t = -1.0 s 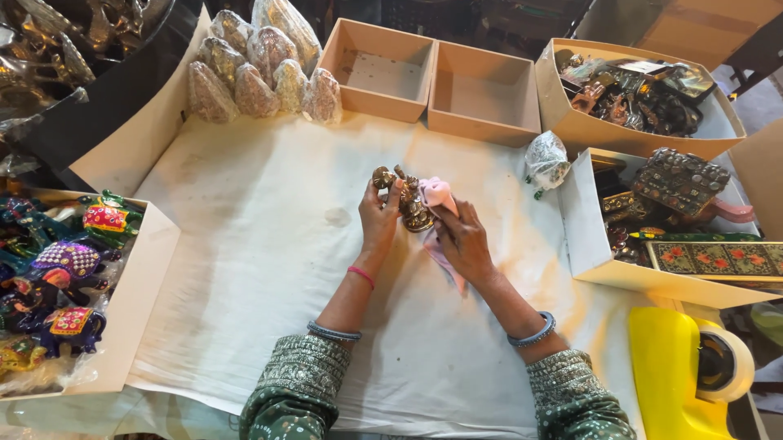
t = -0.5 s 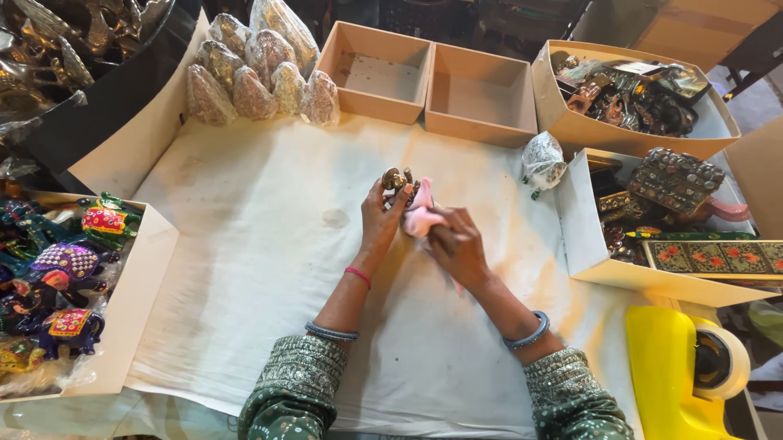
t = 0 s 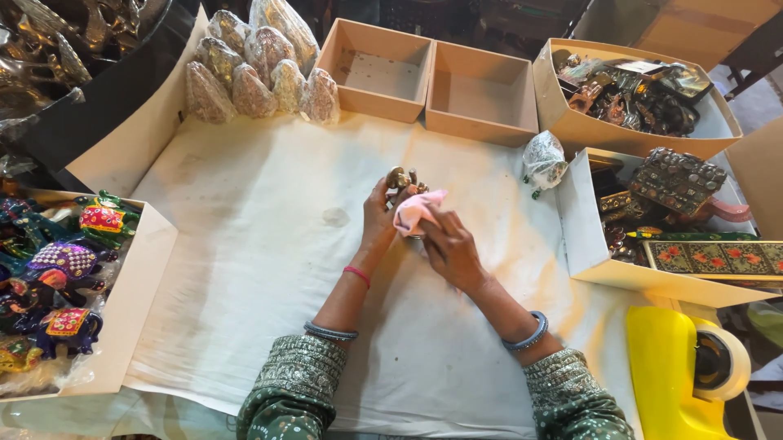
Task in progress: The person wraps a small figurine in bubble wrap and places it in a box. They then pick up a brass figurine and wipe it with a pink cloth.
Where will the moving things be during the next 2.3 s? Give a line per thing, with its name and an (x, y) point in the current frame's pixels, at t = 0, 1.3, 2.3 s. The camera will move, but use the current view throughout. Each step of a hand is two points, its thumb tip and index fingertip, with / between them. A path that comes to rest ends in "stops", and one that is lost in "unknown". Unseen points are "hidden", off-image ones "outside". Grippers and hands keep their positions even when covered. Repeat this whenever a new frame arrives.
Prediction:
pink cloth: (417, 211) (416, 215) (441, 216)
left hand: (413, 188)/(405, 177) (393, 182)/(391, 176) (402, 184)/(403, 178)

